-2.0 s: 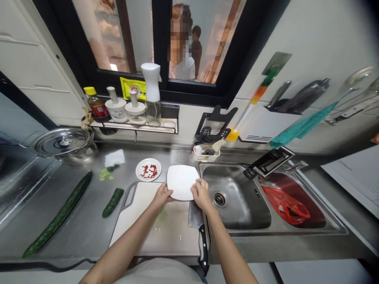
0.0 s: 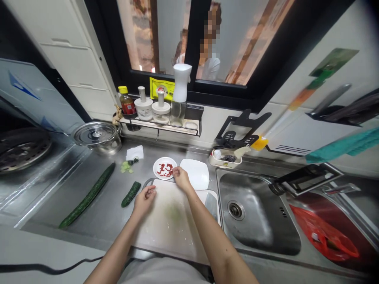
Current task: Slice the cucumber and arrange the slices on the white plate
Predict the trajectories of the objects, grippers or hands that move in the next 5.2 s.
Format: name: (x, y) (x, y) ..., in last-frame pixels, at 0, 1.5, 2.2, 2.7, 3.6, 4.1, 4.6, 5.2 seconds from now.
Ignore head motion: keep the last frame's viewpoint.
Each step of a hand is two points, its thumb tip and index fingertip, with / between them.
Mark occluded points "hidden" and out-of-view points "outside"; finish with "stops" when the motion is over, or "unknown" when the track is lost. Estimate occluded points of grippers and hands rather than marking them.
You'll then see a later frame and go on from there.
short cucumber piece: (131, 194) (132, 190) (157, 202) (166, 205) (169, 207) stops
black-handled kitchen knife: (212, 210) (211, 227) (215, 231) (212, 222) (180, 209) (178, 210) (179, 215) (177, 209)
left hand: (155, 191)/(155, 188) (136, 191)/(133, 185) (160, 206)/(161, 196) (166, 210)/(170, 200) (170, 209)/(174, 205) stops
right hand: (176, 172)/(172, 171) (212, 236)/(217, 229) (215, 237)/(216, 233) (212, 225)/(211, 224) (186, 221)/(184, 221) (186, 225)/(184, 224) (187, 232)/(185, 230) (183, 223)/(181, 221)

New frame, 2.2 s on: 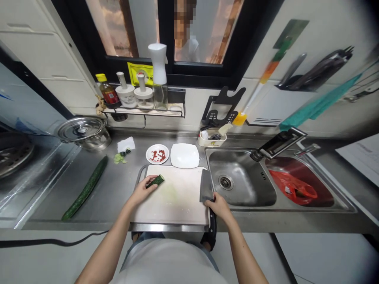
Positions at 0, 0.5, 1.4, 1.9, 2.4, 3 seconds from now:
short cucumber piece: (155, 182) (163, 185) (166, 186) stops
black-handled kitchen knife: (208, 197) (206, 192) (176, 184) (174, 185) (175, 186) (173, 183)
left hand: (157, 184)/(158, 177) (164, 188)/(166, 180) (167, 186)/(170, 183) stops
right hand: (208, 201)/(209, 199) (204, 193)/(204, 193) (182, 192)/(181, 194) (182, 196)/(181, 196) (184, 201)/(182, 201) (180, 195)/(178, 195)

